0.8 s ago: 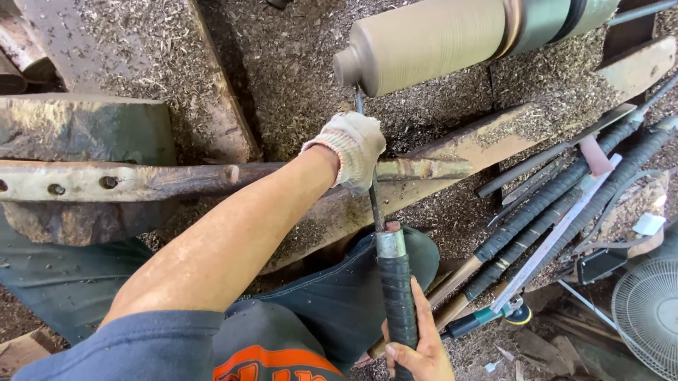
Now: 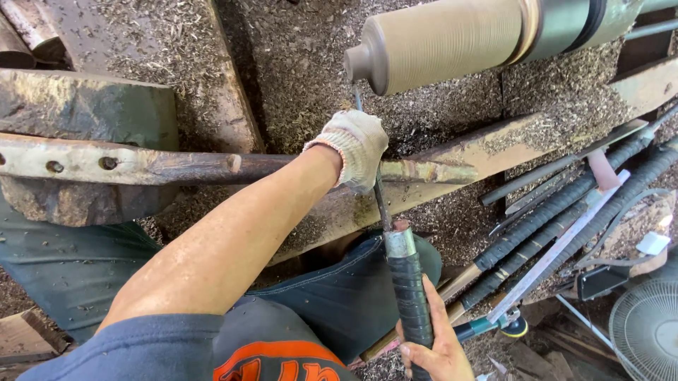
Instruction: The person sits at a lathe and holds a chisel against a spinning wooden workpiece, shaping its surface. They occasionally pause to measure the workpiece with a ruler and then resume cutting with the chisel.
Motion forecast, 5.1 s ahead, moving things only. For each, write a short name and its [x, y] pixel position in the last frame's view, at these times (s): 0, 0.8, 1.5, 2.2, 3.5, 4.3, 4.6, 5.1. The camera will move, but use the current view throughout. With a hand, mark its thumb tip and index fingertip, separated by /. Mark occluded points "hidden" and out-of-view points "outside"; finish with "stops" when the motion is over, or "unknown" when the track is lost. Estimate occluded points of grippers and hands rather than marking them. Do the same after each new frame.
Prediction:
long chisel with black wrapped handle: [398, 241] [392, 244] [420, 268] [408, 283] [396, 263] [395, 262] [380, 261] [380, 260]
left hand: [358, 176]/[360, 159] [356, 179]/[359, 161] [359, 128]/[374, 74] [367, 96]/[356, 42] [380, 198]/[387, 185] [373, 195]/[375, 183] [367, 196]/[373, 181] [362, 198]/[367, 181]
right hand: [401, 351]/[423, 275] [390, 354]/[415, 279] [451, 353]/[439, 317] outside/[434, 318] [364, 377]/[407, 304] [380, 378]/[410, 300] [351, 376]/[390, 301] [355, 375]/[391, 301]

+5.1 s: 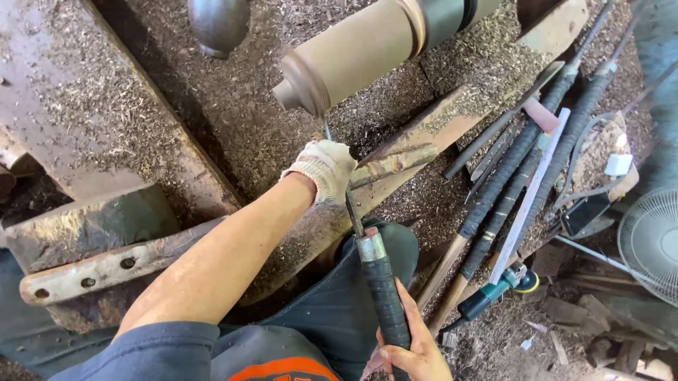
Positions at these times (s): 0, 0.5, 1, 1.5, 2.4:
right hand: [383, 353]/[395, 278] [408, 347]/[411, 271] [368, 355]/[387, 278] [385, 350]/[399, 275] [388, 347]/[400, 268]

